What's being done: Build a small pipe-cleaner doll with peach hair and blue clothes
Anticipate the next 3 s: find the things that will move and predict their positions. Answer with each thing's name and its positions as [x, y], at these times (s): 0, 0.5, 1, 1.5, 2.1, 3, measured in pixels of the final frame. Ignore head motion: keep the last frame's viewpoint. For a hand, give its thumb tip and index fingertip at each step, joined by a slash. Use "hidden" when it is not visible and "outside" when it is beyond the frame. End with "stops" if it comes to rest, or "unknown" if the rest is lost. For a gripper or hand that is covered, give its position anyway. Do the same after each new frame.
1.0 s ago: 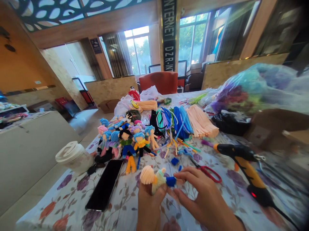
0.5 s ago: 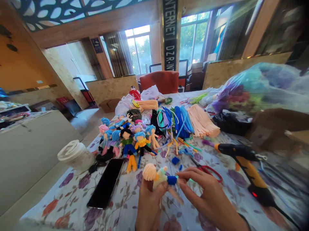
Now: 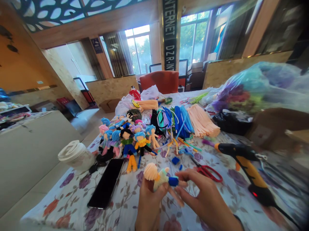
peach pipe-cleaner doll with blue shorts: [160, 176] [165, 171] [163, 181] [161, 187] [139, 175] [141, 175]
left hand: [167, 180]/[157, 166] [165, 180]/[156, 169] [162, 186]/[165, 180] [168, 194]/[169, 184] [147, 178]/[144, 169] [149, 177]/[145, 176]
right hand: [179, 185]/[176, 180] [184, 185]/[184, 185] [191, 199]/[183, 202] [178, 196]/[179, 192] [190, 178]/[187, 169] [173, 159]/[176, 161]

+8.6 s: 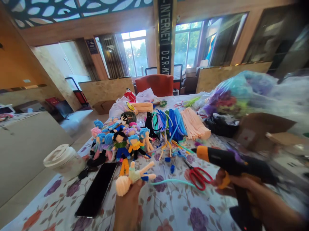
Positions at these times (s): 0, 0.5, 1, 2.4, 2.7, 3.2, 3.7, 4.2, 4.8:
peach pipe-cleaner doll with blue shorts: [134, 177] [132, 180] [137, 181] [143, 185] [147, 187] [150, 188] [150, 189] [151, 190] [149, 187]
black and orange glue gun: [238, 171] [230, 160] [222, 161] stops
short blue pipe-cleaner piece: hidden hidden hidden [173, 167] [163, 186] [162, 191] [161, 192] [161, 192] hidden
left hand: [141, 176]/[134, 170] [141, 182]/[138, 185] [144, 185]/[140, 184] [148, 188]/[146, 185] [152, 190]/[145, 183] [157, 193]/[151, 185] [158, 193]/[151, 185] [158, 192]/[151, 185] [157, 188]/[156, 187]
right hand: [226, 176]/[219, 179] [218, 159]/[217, 162] unknown

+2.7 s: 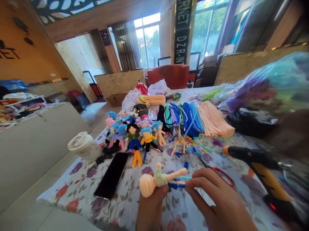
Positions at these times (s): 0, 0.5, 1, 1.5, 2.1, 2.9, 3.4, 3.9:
peach pipe-cleaner doll with blue shorts: [160, 180] [164, 182] [164, 183] [165, 184] [162, 181] [161, 180] [159, 179] [162, 179]
short blue pipe-cleaner piece: [179, 183] [178, 187] [177, 188] [177, 189] hidden hidden hidden hidden
left hand: [166, 184]/[158, 176] [172, 188]/[164, 178] [173, 188]/[164, 179] [173, 188]/[164, 179] [171, 183]/[169, 182] [172, 182]/[171, 182] [169, 182]/[170, 180] [170, 186]/[168, 181]
right hand: [190, 186]/[188, 189] [187, 185]/[183, 193] [184, 185]/[183, 194] [183, 185]/[181, 193] [191, 190]/[189, 200] [188, 201]/[182, 200] [192, 199]/[185, 198] [199, 198]/[193, 197]

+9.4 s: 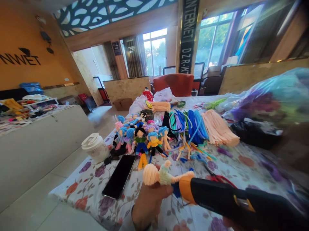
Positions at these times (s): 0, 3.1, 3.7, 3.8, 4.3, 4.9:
peach pipe-cleaner doll with blue shorts: [165, 176] hidden [148, 169] [149, 168] [153, 173] [155, 174]
black and orange glue gun: hidden [302, 177] [262, 170] stops

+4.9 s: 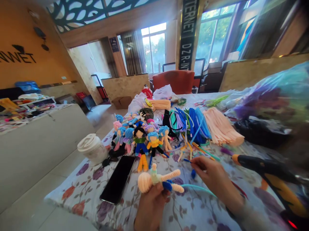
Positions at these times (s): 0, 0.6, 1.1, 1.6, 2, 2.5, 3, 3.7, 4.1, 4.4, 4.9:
peach pipe-cleaner doll with blue shorts: [155, 178] [164, 181] [169, 184] [173, 185] [175, 187] [177, 188] [173, 186] [172, 188] [171, 188] [172, 189] [174, 189]
short blue pipe-cleaner piece: [187, 160] [201, 199] [202, 200] [195, 194] [194, 197] [194, 201] hidden hidden hidden hidden hidden
left hand: [162, 182]/[160, 184] [172, 186]/[171, 186] [176, 188]/[176, 186] [180, 191]/[177, 182] [182, 194]/[174, 181] [186, 197]/[178, 184] [179, 194]/[177, 188] [171, 184]/[175, 174] [179, 196]/[174, 185] [181, 197]/[176, 189] [186, 197]/[182, 186]
right hand: [193, 163]/[191, 165] [207, 203]/[205, 205] [213, 202]/[207, 205] [210, 206]/[202, 203] [209, 203]/[199, 201] [206, 202]/[199, 205] [213, 208]/[204, 209] [208, 211]/[197, 205] [206, 210]/[197, 210] [202, 210]/[196, 211] [206, 208]/[197, 204]

